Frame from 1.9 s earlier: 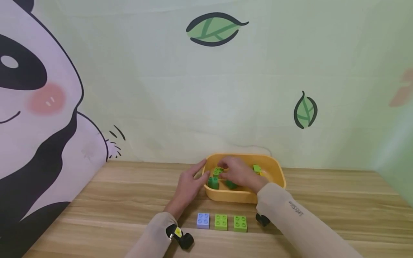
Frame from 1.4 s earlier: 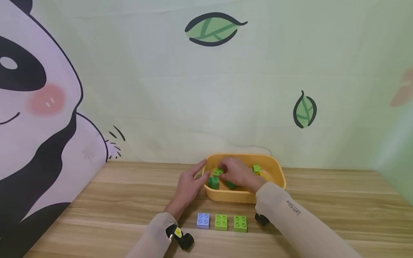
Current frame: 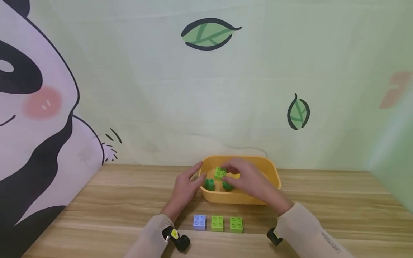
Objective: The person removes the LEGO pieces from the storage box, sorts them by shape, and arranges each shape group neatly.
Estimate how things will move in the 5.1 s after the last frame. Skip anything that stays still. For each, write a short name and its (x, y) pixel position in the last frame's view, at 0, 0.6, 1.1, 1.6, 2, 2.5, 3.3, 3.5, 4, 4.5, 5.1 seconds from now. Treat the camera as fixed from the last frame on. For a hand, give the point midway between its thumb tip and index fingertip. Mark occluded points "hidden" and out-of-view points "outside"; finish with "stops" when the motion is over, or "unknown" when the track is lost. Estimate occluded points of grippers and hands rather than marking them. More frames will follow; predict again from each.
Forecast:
lime green square brick: (220, 173) (229, 184) (242, 194) (248, 202) (250, 206) (253, 211) (255, 220) (254, 222) stops
right hand: (218, 171) (227, 182) (238, 191) (243, 198) (244, 201) (247, 206) (249, 215) (249, 216) stops

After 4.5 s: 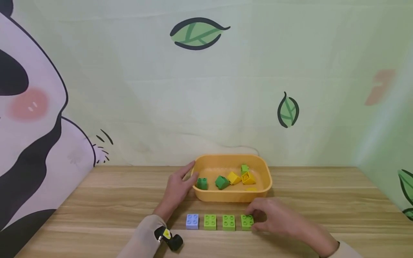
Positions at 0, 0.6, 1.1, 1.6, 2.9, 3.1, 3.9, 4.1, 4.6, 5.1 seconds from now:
right hand: (242, 217) (242, 216) (244, 208) (244, 188) (239, 166) (239, 165) (237, 165) (237, 166) (236, 167) (236, 162)

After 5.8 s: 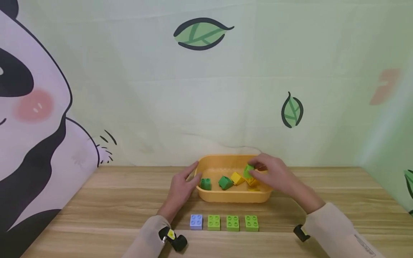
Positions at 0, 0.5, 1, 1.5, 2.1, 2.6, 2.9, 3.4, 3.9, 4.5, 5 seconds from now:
lime green square brick: (249, 171) (255, 180) (262, 193) (268, 204) (273, 209) (276, 212) (276, 217) (278, 221) (277, 222) stops
right hand: (243, 166) (249, 174) (255, 186) (259, 194) (264, 199) (266, 205) (265, 208) (265, 213) (265, 215) (264, 217) (262, 217)

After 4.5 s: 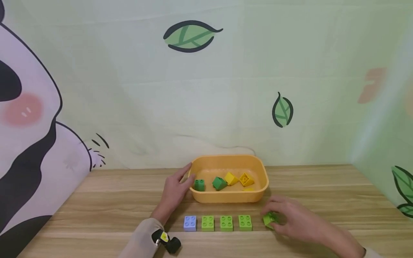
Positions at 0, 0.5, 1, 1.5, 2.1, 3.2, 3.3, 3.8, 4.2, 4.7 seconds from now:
right hand: (257, 216) (255, 216) (258, 217) (257, 217) (256, 216) (240, 183) (236, 182) (225, 177) (221, 177) (217, 176)

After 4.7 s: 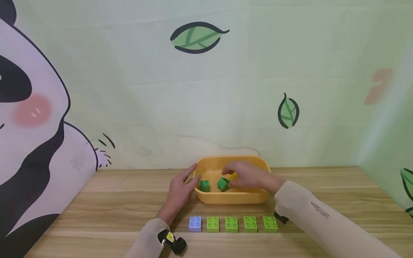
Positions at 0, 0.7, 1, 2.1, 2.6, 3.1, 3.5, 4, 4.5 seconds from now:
dark green curved brick: (223, 185) (223, 184) (223, 184) (217, 181) (215, 196) (215, 204) (210, 213) (198, 237) (197, 249)
right hand: (222, 176) (217, 178) (218, 179) (215, 177) (214, 191) (213, 198) (208, 206) (196, 228) (197, 239)

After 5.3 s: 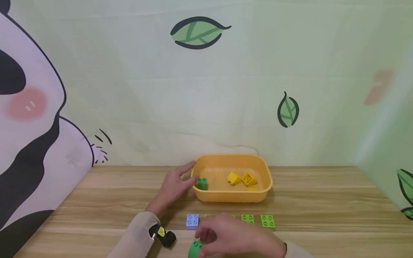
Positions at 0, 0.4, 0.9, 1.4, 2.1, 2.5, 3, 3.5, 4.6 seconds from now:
dark green curved brick: (196, 249) (195, 247) (195, 244) (193, 241) stops
right hand: (196, 237) (192, 235) (190, 236) (188, 233) (189, 230) (189, 229) (198, 206) (216, 175) (202, 172)

